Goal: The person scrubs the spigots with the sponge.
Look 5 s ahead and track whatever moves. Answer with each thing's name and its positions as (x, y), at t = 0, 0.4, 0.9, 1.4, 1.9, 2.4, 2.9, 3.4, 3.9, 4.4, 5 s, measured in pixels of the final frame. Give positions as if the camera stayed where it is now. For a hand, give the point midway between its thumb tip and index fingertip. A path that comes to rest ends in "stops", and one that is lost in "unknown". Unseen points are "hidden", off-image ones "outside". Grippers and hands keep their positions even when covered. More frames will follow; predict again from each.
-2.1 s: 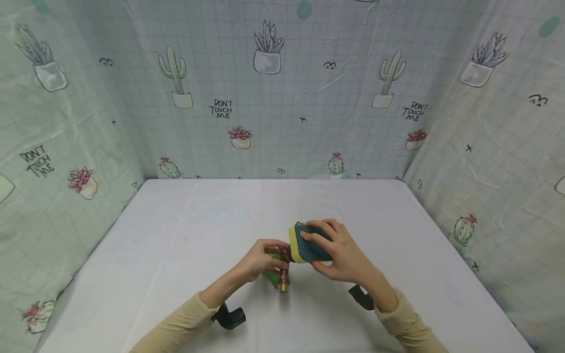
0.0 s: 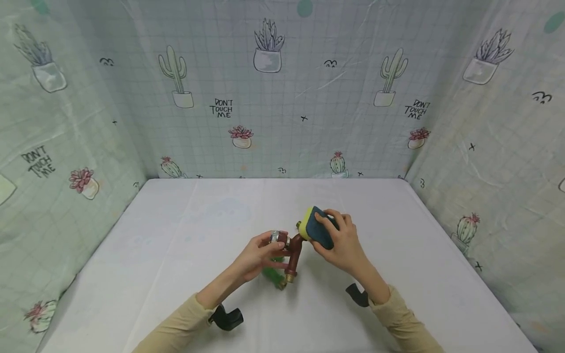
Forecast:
dark red spigot: (293, 249) (294, 243) (300, 257) (299, 260) (287, 253) (291, 255) (289, 240) (287, 231) (287, 248) (286, 252) (288, 245)
yellow and blue sponge: (318, 227) (316, 232) (321, 232) (320, 234) (313, 236) (308, 236) (323, 230) (326, 230) (314, 238) (321, 235) (321, 238)
left hand: (285, 242) (280, 234) (287, 257) (285, 266) (288, 257) (297, 260) (292, 249) (286, 235) (292, 253) (289, 254) (289, 249)
right hand: (312, 230) (311, 237) (316, 236) (312, 237) (305, 241) (301, 241) (315, 235) (320, 235) (306, 245) (313, 242) (313, 245)

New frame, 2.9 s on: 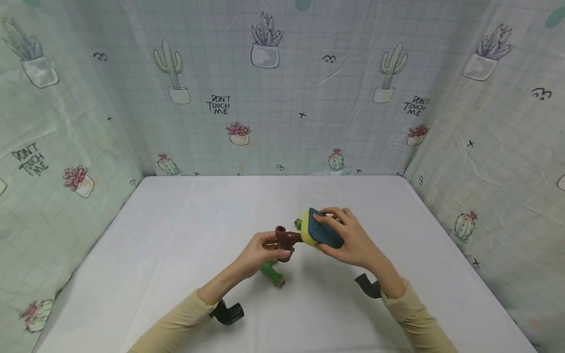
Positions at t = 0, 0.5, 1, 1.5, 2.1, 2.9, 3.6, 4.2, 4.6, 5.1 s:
dark red spigot: (287, 239) (285, 230) (285, 247) (284, 251) (286, 244) (277, 226) (250, 227) (236, 225) stops
yellow and blue sponge: (321, 228) (325, 229) (313, 237) (319, 234) (319, 237) (302, 266) (330, 253) (350, 248) (350, 245) (348, 244)
left hand: (290, 248) (284, 233) (291, 252) (287, 252) (287, 247) (264, 224) (238, 214) (230, 211) (233, 215) (231, 210)
right hand: (314, 233) (319, 234) (304, 244) (311, 241) (311, 244) (295, 274) (322, 260) (342, 253) (343, 250) (339, 248)

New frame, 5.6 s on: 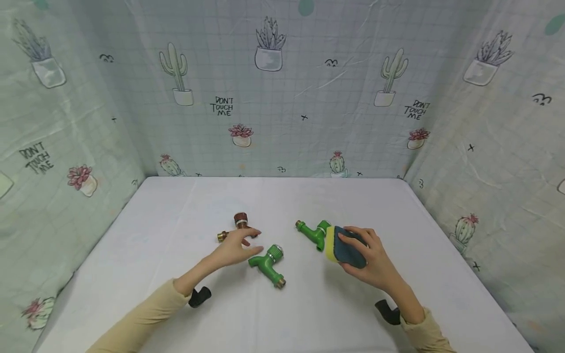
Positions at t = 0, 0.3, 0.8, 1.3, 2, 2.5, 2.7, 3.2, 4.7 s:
green spigot: (267, 265) (267, 265) (275, 268) (284, 243) (287, 255) (291, 256) (290, 248) (290, 233) (286, 242)
yellow and blue sponge: (345, 246) (343, 247) (342, 250) (330, 248) (314, 248) (312, 246) (310, 244) (303, 254) (305, 245)
left hand: (259, 242) (277, 262) (282, 268) (283, 241) (285, 240) (285, 234) (281, 230) (276, 227) (275, 226)
right hand: (339, 251) (336, 252) (334, 254) (321, 253) (305, 254) (303, 250) (300, 250) (292, 260) (296, 250)

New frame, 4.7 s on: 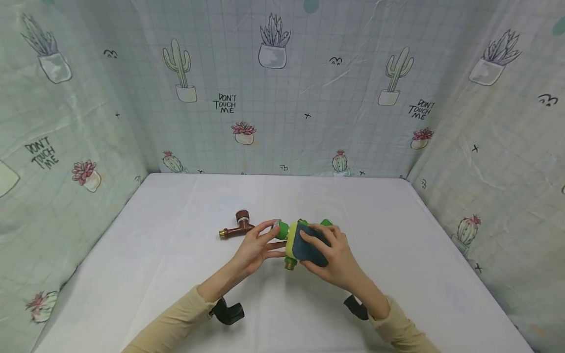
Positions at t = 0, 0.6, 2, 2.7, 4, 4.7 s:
yellow and blue sponge: (307, 244) (323, 225) (317, 234) (309, 244) (323, 245) (323, 237)
left hand: (277, 224) (278, 226) (293, 246) (290, 233) (285, 231) (286, 234)
right hand: (298, 249) (317, 230) (312, 239) (301, 250) (315, 252) (316, 245)

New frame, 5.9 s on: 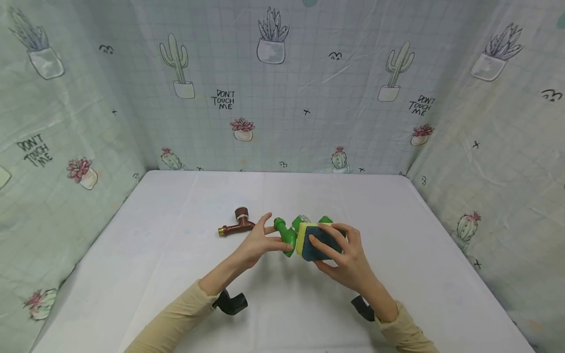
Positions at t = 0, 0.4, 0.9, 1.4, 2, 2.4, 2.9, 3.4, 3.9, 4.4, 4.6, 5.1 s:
green spigot: (289, 235) (288, 236) (287, 236) (287, 240) (289, 243) (297, 248) (293, 248) (292, 258) (289, 244) (286, 250) (288, 247) (290, 240)
yellow and blue sponge: (318, 241) (324, 238) (326, 238) (317, 244) (330, 231) (330, 233) (323, 237) (319, 237) (321, 233) (313, 235) (316, 232) (319, 237)
left hand: (279, 230) (282, 231) (282, 236) (282, 239) (281, 240) (291, 243) (295, 250) (299, 256) (290, 245) (291, 250) (293, 244) (287, 236)
right hand: (310, 251) (316, 245) (316, 244) (309, 250) (323, 235) (327, 237) (319, 241) (311, 242) (314, 239) (305, 241) (308, 238) (311, 242)

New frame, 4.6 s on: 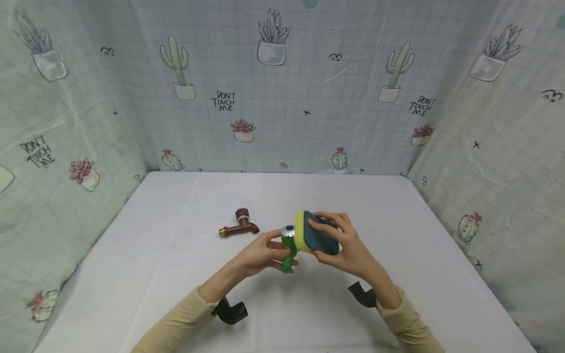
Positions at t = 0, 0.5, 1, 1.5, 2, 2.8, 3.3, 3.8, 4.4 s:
green spigot: (289, 247) (291, 240) (293, 244) (291, 248) (295, 253) (295, 258) (291, 237) (296, 236) (291, 238)
yellow and blue sponge: (316, 232) (320, 237) (330, 231) (330, 229) (329, 229) (332, 225) (337, 230) (326, 235) (319, 240)
left hand: (293, 245) (288, 236) (281, 233) (280, 234) (283, 243) (283, 244) (275, 235) stops
right hand: (309, 239) (311, 242) (323, 235) (329, 227) (325, 226) (325, 228) (331, 235) (319, 239) (316, 246)

